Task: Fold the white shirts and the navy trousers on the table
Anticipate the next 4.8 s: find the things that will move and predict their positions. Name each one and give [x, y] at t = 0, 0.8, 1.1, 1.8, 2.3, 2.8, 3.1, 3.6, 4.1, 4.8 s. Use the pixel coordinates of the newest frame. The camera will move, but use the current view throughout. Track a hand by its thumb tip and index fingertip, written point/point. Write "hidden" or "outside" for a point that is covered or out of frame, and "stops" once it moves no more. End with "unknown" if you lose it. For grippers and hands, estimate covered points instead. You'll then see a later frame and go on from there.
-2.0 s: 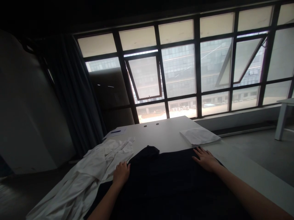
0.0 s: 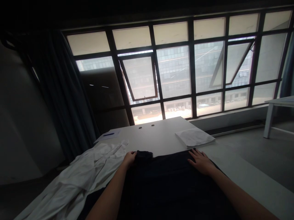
left hand: [138, 152]/[137, 152] [139, 167]/[138, 164] [150, 167]/[150, 168] [122, 166]/[125, 162] [123, 165]/[125, 164] [127, 164]/[130, 160] [137, 170]/[135, 159] [138, 174]/[136, 160] [137, 170]/[133, 161] [124, 165]/[124, 165]

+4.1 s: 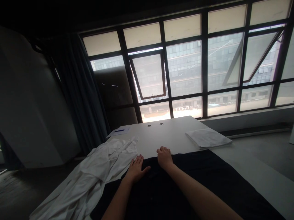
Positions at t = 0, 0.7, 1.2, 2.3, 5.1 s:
navy garment: [177, 188] [177, 189] [177, 190] [181, 189] [180, 194]
left hand: [148, 167]/[144, 157] [135, 160]/[135, 160] [151, 169]/[148, 159] [151, 197]/[148, 176] unknown
right hand: [158, 155]/[156, 154] [146, 174]/[146, 163] [151, 166]/[152, 157] [222, 192]/[213, 175] [248, 189]/[253, 200]

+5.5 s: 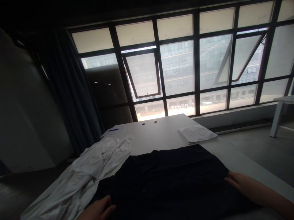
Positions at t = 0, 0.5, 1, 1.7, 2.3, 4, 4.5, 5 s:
left hand: [115, 204]/[112, 207] [163, 195]/[162, 193] [160, 188]/[159, 192] [175, 219]/[178, 193] [165, 192]/[165, 193] unknown
right hand: [225, 178]/[230, 185] [223, 178]/[225, 181] [230, 182]/[229, 183] [230, 181]/[226, 177] [228, 180]/[227, 181] [219, 197]/[208, 183] [220, 178]/[222, 181] [209, 190]/[202, 185]

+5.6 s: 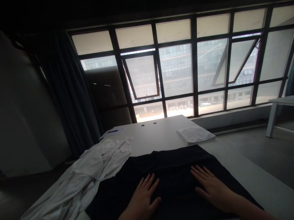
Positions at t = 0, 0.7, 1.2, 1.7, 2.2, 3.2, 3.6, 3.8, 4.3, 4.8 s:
navy garment: [169, 185] [169, 189] [169, 188] [169, 186] [169, 187] [171, 195] stops
left hand: [160, 200]/[160, 179] outside/[142, 197] [135, 163]/[131, 160] [133, 160]/[130, 162] [126, 163]/[125, 165] [150, 194]/[155, 187] [155, 190]/[158, 187] [156, 186]/[159, 188] [154, 186]/[157, 182] [152, 187]/[146, 171]
right hand: [198, 190]/[190, 172] [219, 200]/[209, 179] [202, 151]/[200, 150] [197, 149]/[198, 149] [202, 148]/[203, 147] [222, 173]/[217, 170] [218, 173]/[214, 171] [216, 169]/[215, 170] stops

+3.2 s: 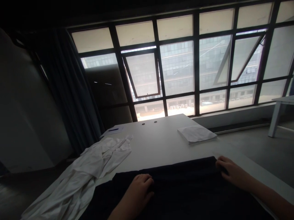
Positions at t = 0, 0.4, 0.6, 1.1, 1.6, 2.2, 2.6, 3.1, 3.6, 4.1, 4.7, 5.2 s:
left hand: [150, 194]/[154, 186] [154, 189]/[157, 187] [155, 186]/[158, 187] [154, 185]/[156, 181] [151, 186]/[146, 170] [150, 183]/[148, 168] [169, 204]/[166, 180] [168, 204]/[163, 179] [160, 202]/[163, 194] [159, 200]/[161, 199] [155, 190]/[158, 189] [155, 190]/[159, 192]
right hand: [223, 173]/[218, 170] [219, 173]/[215, 171] [217, 169]/[216, 170] [218, 168]/[217, 169] [219, 170]/[215, 169] [218, 168]/[213, 165] [176, 184]/[167, 173] [184, 175]/[182, 161] [215, 160]/[214, 153] [198, 196]/[200, 195] [215, 166]/[217, 167] [219, 170]/[218, 169]

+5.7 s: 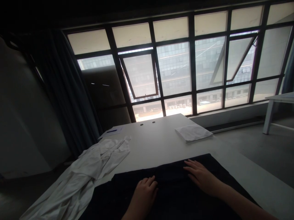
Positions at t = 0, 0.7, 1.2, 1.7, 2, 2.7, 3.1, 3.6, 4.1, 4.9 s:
navy garment: [170, 192] [170, 191] [169, 192] [170, 192] [169, 190] [170, 191] [170, 192] [170, 192] [180, 187] [184, 188]
left hand: [155, 189]/[159, 186] [150, 185]/[143, 169] [150, 186]/[144, 169] [142, 186]/[135, 172] [135, 188]/[127, 173] [159, 196]/[150, 177] [159, 196]/[154, 180] [159, 196]/[155, 181] [160, 199]/[157, 178] [126, 183]/[122, 176]
right hand: [191, 174]/[185, 167] [183, 173]/[178, 160] [160, 175]/[160, 163] [205, 158]/[206, 150] [211, 156]/[211, 149] [191, 182]/[185, 168] [211, 164]/[215, 162] [210, 162]/[213, 164] unknown

